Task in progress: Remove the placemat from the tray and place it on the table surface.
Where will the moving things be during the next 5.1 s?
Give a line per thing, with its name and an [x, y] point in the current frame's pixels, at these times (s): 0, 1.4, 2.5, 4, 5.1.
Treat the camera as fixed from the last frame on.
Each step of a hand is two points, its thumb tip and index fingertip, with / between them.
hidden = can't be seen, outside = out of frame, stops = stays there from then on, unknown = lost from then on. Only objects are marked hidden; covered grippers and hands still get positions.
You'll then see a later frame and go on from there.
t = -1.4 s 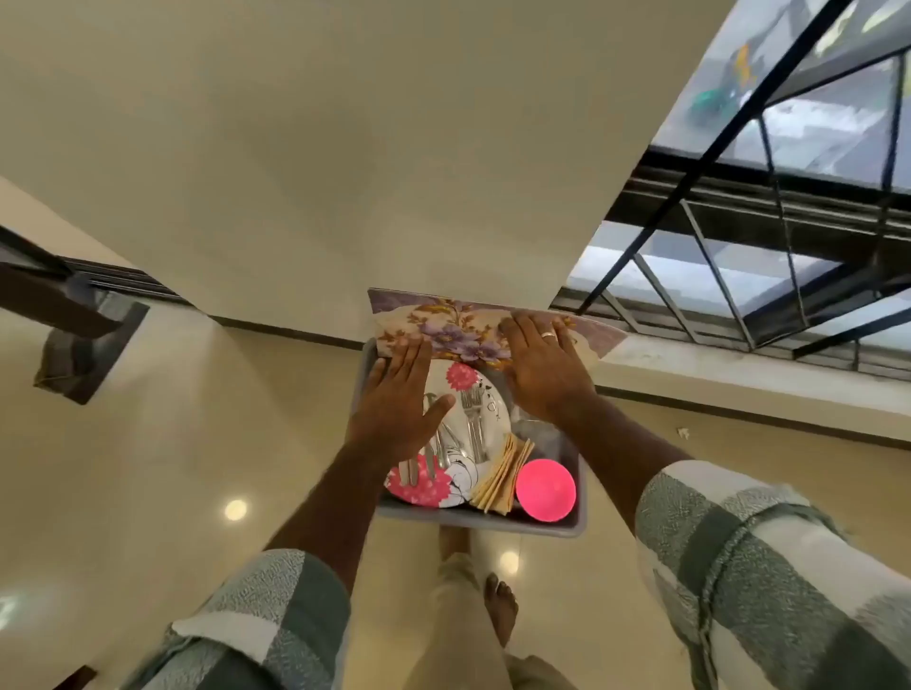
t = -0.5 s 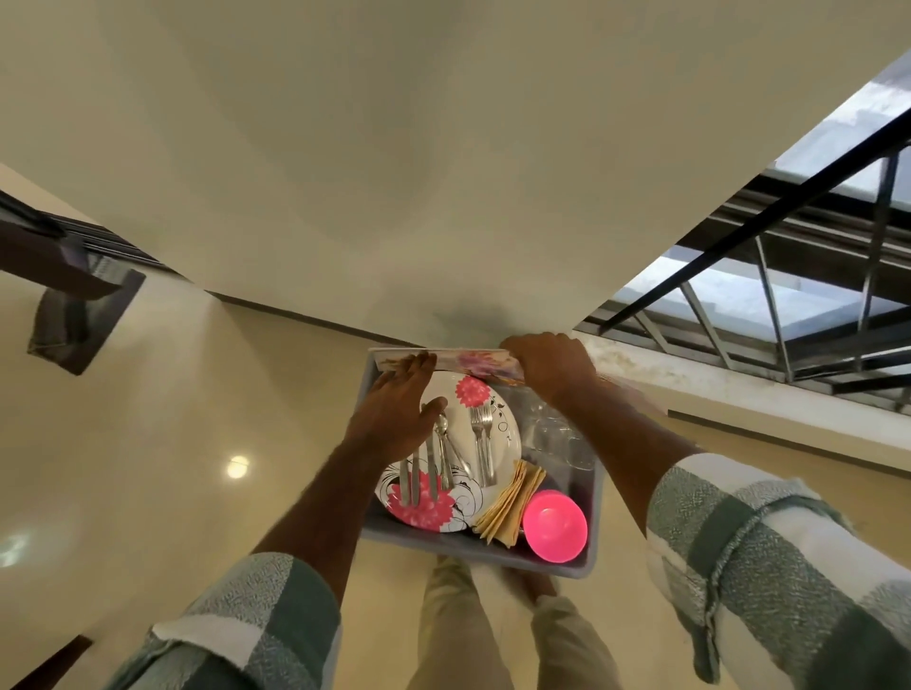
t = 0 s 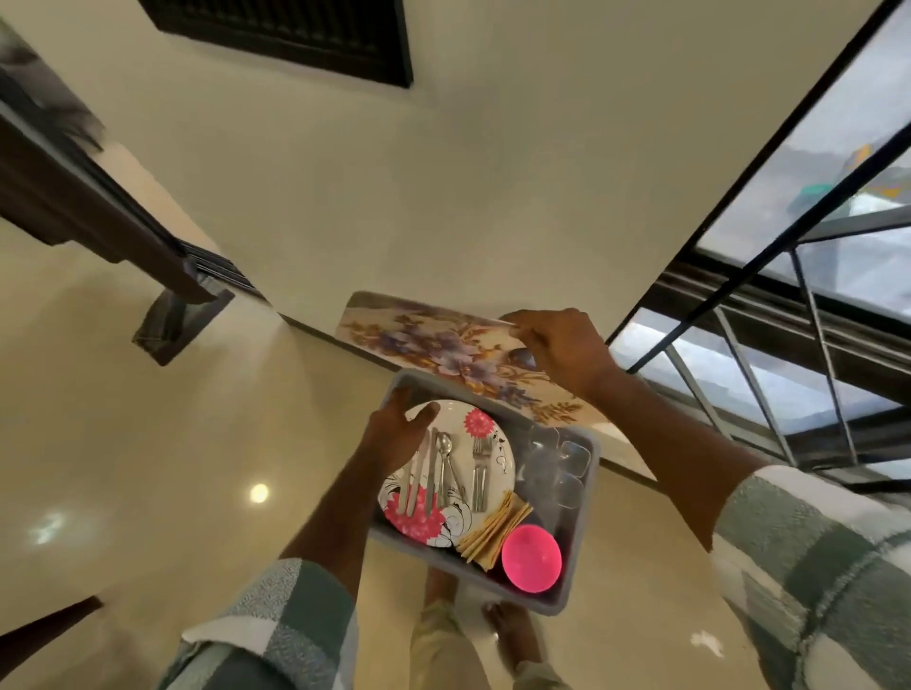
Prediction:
floral placemat: [463, 363] outside outside outside outside
left hand: [435, 402]/[418, 387] outside outside unknown
right hand: [512, 340]/[500, 320] outside outside unknown

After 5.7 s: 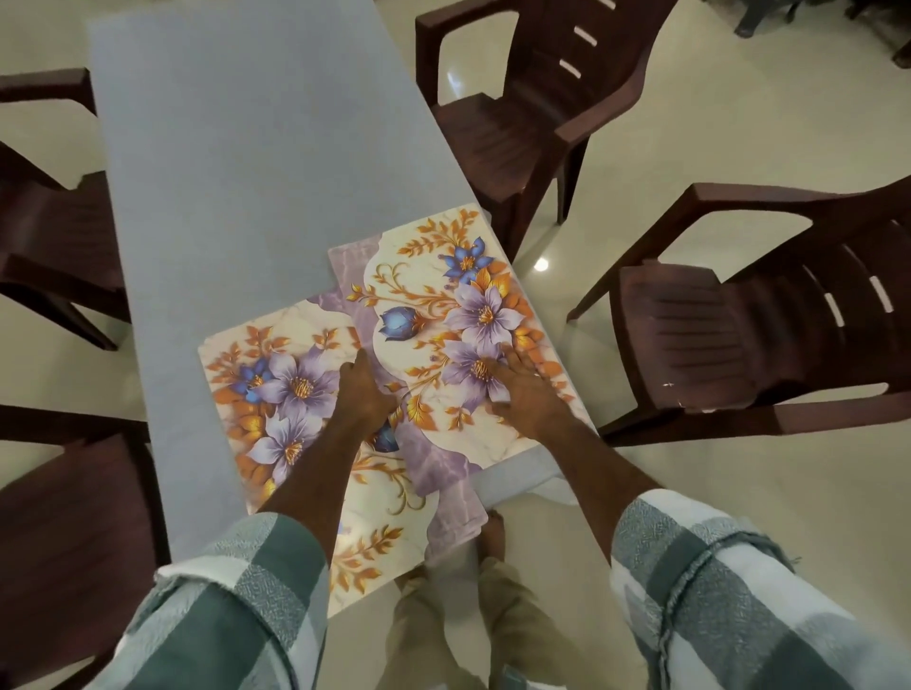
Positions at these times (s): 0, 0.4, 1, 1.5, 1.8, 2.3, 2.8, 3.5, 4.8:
floral placemat: [448, 341] [455, 342] [464, 350] [473, 351] stops
floral placemat: [335, 434] [335, 434] [335, 434] [331, 443] [322, 447] [241, 529] [240, 537] [231, 534] [229, 489]
left hand: [405, 397]/[369, 359] [409, 413]/[377, 369] [393, 427]/[366, 395] [297, 591]/[256, 611] [295, 585]/[266, 601] outside/[186, 686] [144, 580]/[154, 574] [134, 542]/[141, 538] [97, 517]/[104, 497]
right hand: [489, 404]/[486, 355] [497, 411]/[492, 370] [482, 417]/[476, 380] [356, 539]/[336, 490] [345, 549]/[328, 497] [284, 585]/[280, 528] [307, 540]/[335, 498] [333, 494]/[342, 491] [193, 598]/[219, 566]

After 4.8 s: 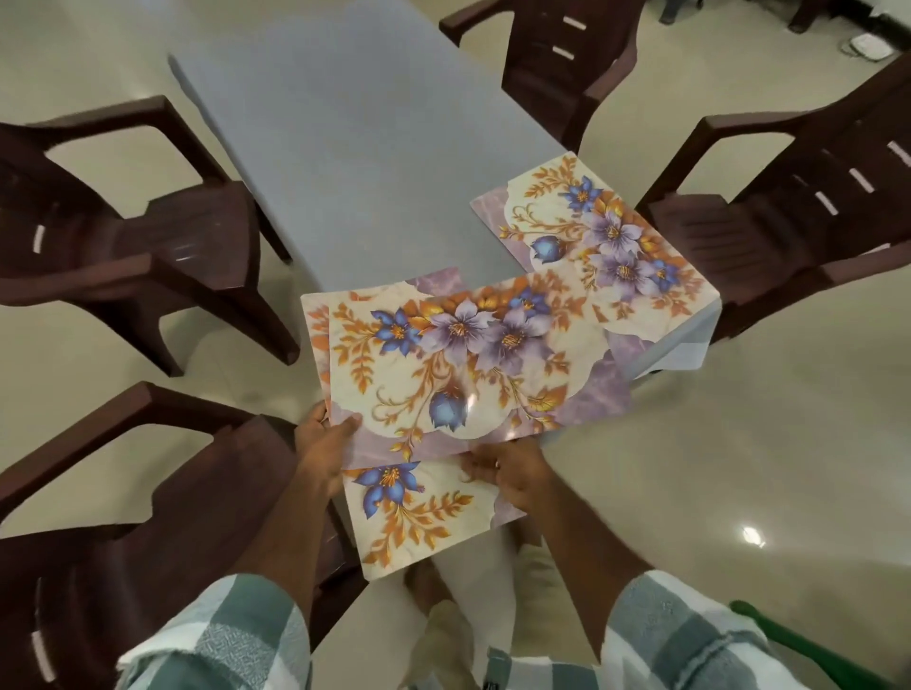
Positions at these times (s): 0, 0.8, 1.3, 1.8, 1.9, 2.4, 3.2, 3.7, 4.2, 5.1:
floral placemat: [470, 367] [459, 333] [443, 335] [412, 342] [404, 356] [404, 395] [423, 385] [431, 350] [430, 310] [447, 301]
floral placemat: [420, 491] [401, 455] [389, 455] [389, 482] [389, 502] [327, 547] [355, 508] [283, 419] [230, 443] [292, 394]
left hand: [361, 415]/[352, 405] [320, 410]/[323, 412] [310, 415]/[309, 406] [314, 397]/[313, 391] [328, 389]/[324, 388] [306, 413]/[300, 402] [285, 415]/[274, 399] [208, 411]/[201, 406] [96, 434]/[109, 420] [218, 398]/[213, 389]
right hand: [471, 452]/[475, 431] [558, 377]/[559, 369] [535, 394]/[531, 387] [469, 435]/[473, 411] [457, 459]/[461, 439] [480, 364]/[479, 373] [564, 356]/[543, 358] [556, 398]/[543, 386] [478, 390]/[517, 373] [450, 392]/[452, 351]

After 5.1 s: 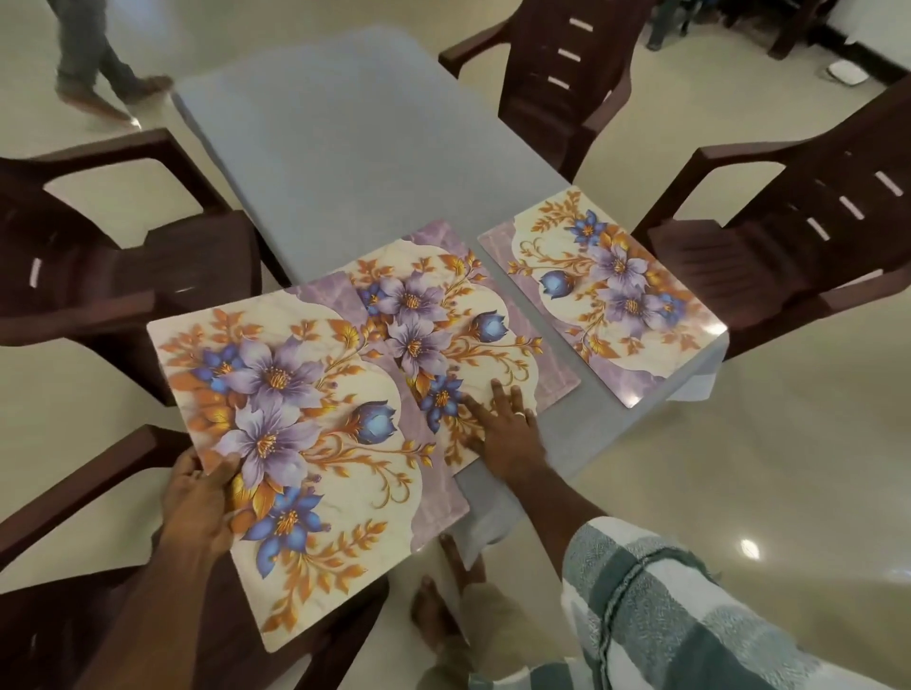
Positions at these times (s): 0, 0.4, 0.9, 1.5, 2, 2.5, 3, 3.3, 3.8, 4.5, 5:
floral placemat: [455, 334] [443, 342] [441, 346] [444, 344] [420, 315] stops
floral placemat: [306, 441] [265, 470] [274, 486] [292, 494] [195, 639] outside outside outside outside outside outside
left hand: [231, 451]/[226, 440] [185, 495]/[181, 482] [185, 511]/[179, 498] [204, 515]/[197, 502] outside outside outside outside outside outside outside
right hand: [465, 433]/[466, 391] [463, 441]/[463, 396] [454, 444]/[455, 401] [431, 417]/[437, 393] [261, 513]/[261, 510] outside outside outside outside outside outside

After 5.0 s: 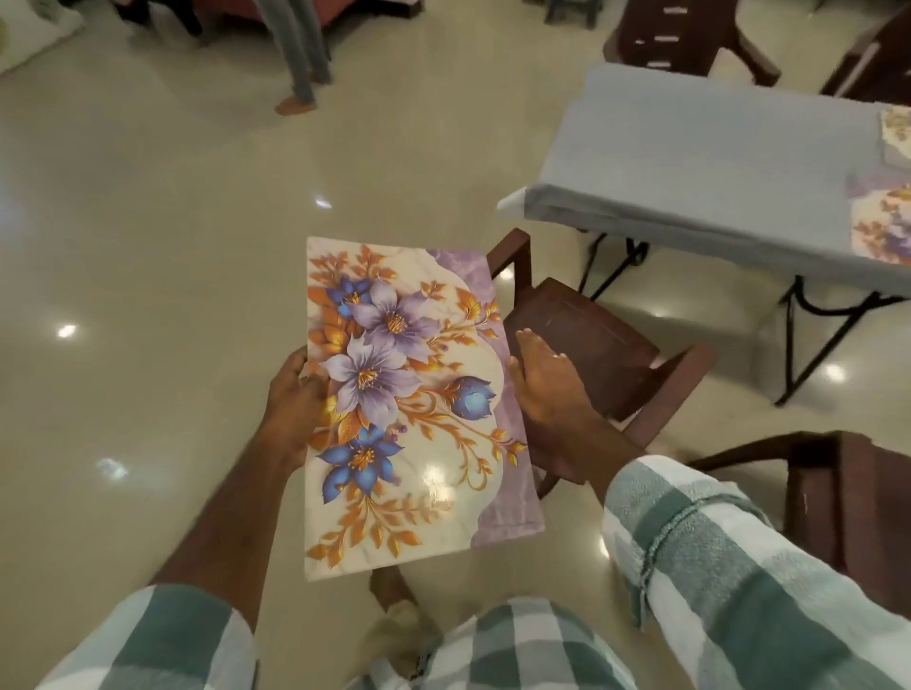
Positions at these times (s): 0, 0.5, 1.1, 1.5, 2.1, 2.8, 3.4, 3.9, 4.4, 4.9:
floral placemat: [416, 403] [375, 242] [422, 109] [491, 75] [604, 85] [630, 138] [650, 121] [655, 136] [657, 154] [667, 160]
floral placemat: hidden hidden hidden hidden hidden [629, 100] [610, 100] [637, 100] stops
left hand: [332, 371]/[339, 350] [340, 212]/[350, 196] [401, 79]/[413, 69] [486, 35]/[497, 32] [615, 51]/[621, 54] [607, 101]/[653, 99] [605, 96]/[660, 95] [609, 106]/[662, 104] [603, 105]/[658, 107] [600, 123]/[654, 131]
right hand: [514, 359]/[523, 339] [481, 272]/[503, 264] [492, 135]/[489, 164] [527, 119]/[525, 123] [634, 125]/[635, 129] [675, 147]/[687, 147] [628, 114]/[647, 135] [633, 141]/[661, 149] [608, 158]/[652, 168] [596, 166]/[640, 183]

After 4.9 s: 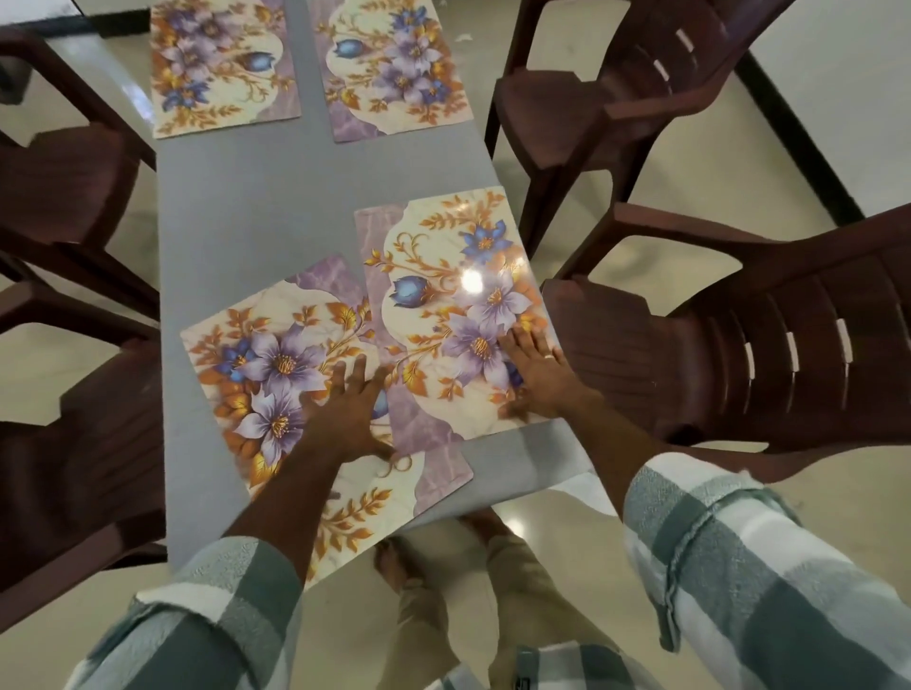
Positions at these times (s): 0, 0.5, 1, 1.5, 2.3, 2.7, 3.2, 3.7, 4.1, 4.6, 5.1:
floral placemat: [458, 313] [458, 331] [466, 349] [469, 355] [469, 357] [460, 359] [459, 361] [475, 361] stops
floral placemat: [325, 413] [283, 391] [278, 400] [280, 407] [284, 406] [284, 401] [281, 404] [283, 401] [274, 401] [193, 398] [201, 383]
left hand: [400, 456]/[382, 363] [348, 461]/[360, 364] [425, 468]/[409, 386] [427, 477]/[412, 391] [423, 478]/[407, 392] [423, 477]/[409, 393] [419, 477]/[402, 392] [362, 465]/[351, 398] [227, 468]/[233, 408] [153, 453]/[174, 409] [202, 451]/[222, 400]
right hand: [497, 410]/[505, 332] [512, 431]/[505, 359] [521, 458]/[509, 388] [524, 465]/[517, 396] [518, 465]/[512, 398] [516, 464]/[548, 382] [514, 464]/[544, 384] [436, 421]/[439, 375] [275, 490]/[301, 426] [274, 464]/[259, 406] [275, 468]/[301, 421]

